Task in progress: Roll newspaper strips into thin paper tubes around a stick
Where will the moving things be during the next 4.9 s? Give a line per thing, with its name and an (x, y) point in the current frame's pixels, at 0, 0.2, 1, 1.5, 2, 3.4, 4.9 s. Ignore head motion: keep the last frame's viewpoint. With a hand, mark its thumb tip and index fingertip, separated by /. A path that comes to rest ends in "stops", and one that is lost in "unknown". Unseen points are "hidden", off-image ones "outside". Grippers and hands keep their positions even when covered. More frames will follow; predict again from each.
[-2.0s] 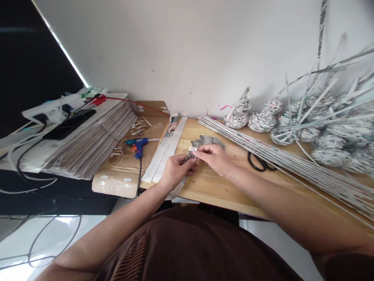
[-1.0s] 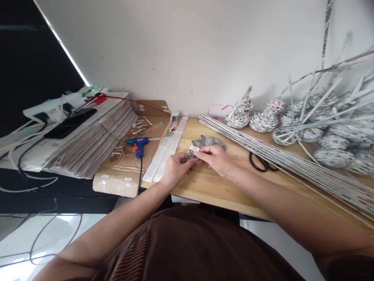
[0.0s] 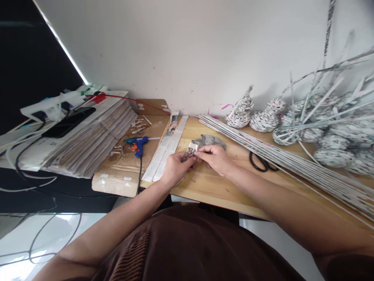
right hand: (193, 153)/(195, 157) (194, 152)/(196, 158) (195, 151)/(197, 157) (194, 151)/(199, 157) (207, 141)/(210, 146) (198, 151)/(194, 150) (194, 152)/(197, 156)

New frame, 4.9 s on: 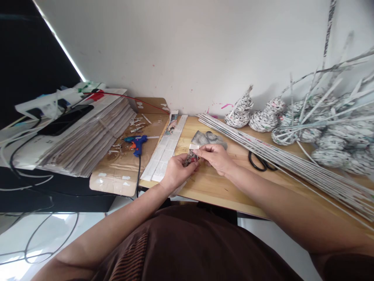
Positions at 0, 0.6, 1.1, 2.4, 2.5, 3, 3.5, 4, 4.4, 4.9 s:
left hand: (200, 162)/(198, 163) (202, 159)/(200, 163) (200, 159)/(198, 166) (202, 160)/(203, 165) (202, 160)/(203, 165) (202, 160)/(201, 164) (202, 163)/(201, 168) (202, 162)/(202, 167) (202, 163)/(203, 168) (203, 164)/(204, 169)

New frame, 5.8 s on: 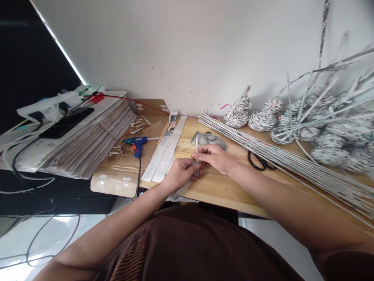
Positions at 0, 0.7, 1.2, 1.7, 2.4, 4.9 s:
right hand: (193, 156)/(198, 157) (198, 145)/(201, 147) (196, 150)/(194, 153) (193, 153)/(200, 156) (193, 154)/(196, 156) (176, 172)/(174, 170)

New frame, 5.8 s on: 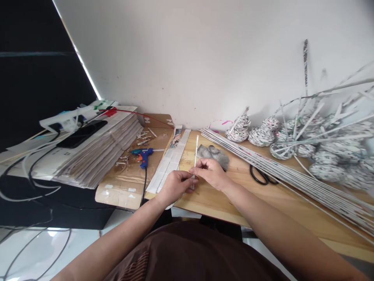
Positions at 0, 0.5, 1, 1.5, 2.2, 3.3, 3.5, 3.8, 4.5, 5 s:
newspaper strip rolled into a thin tube: (196, 158) (198, 164) (199, 164) (197, 162) (197, 157) (200, 160) (203, 162) (202, 162) (197, 158) (200, 154)
left hand: (198, 180)/(198, 183) (200, 183)/(200, 188) (201, 185)/(201, 189) (198, 182)/(197, 187) (197, 180)/(197, 183) (199, 186)/(198, 189) (199, 189)/(199, 193) (198, 189)/(198, 193) (197, 185)/(196, 188) (197, 183)/(197, 184)
right hand: (190, 170)/(195, 172) (194, 162)/(200, 164) (199, 158)/(198, 162) (193, 167)/(193, 168) (190, 170)/(196, 171) (193, 165)/(200, 166) (201, 154)/(205, 157) (203, 153)/(201, 157) (192, 170)/(194, 172) (191, 168)/(197, 171)

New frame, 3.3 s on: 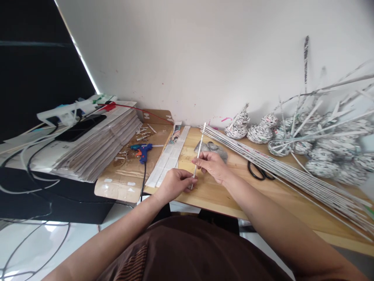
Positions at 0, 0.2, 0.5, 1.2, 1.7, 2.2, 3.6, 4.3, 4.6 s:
newspaper strip rolled into a thin tube: (199, 155) (202, 157) (201, 157) (196, 153) (199, 149) stops
right hand: (192, 159)/(199, 161) (201, 148)/(204, 152) (202, 148)/(200, 152) (191, 164)/(193, 167) (190, 162)/(196, 165) (189, 165)/(192, 169) (194, 156)/(199, 160) (192, 158)/(189, 162) (191, 159)/(189, 162)

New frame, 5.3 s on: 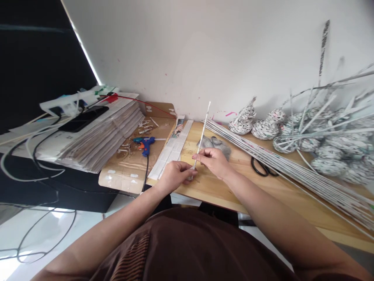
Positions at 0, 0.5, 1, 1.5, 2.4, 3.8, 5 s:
newspaper strip rolled into a thin tube: (201, 140) (200, 137) (200, 136) (198, 135) (197, 136) (202, 129) (208, 123)
crumpled grey cloth: (215, 145) (215, 145) (215, 145) (215, 145) (213, 146) (202, 145) (202, 145)
right hand: (193, 156)/(196, 160) (192, 158)/(196, 161) (193, 160)/(197, 161) (200, 150)/(202, 149) (211, 138)/(213, 143) (194, 156)/(198, 159) (197, 154)/(199, 157)

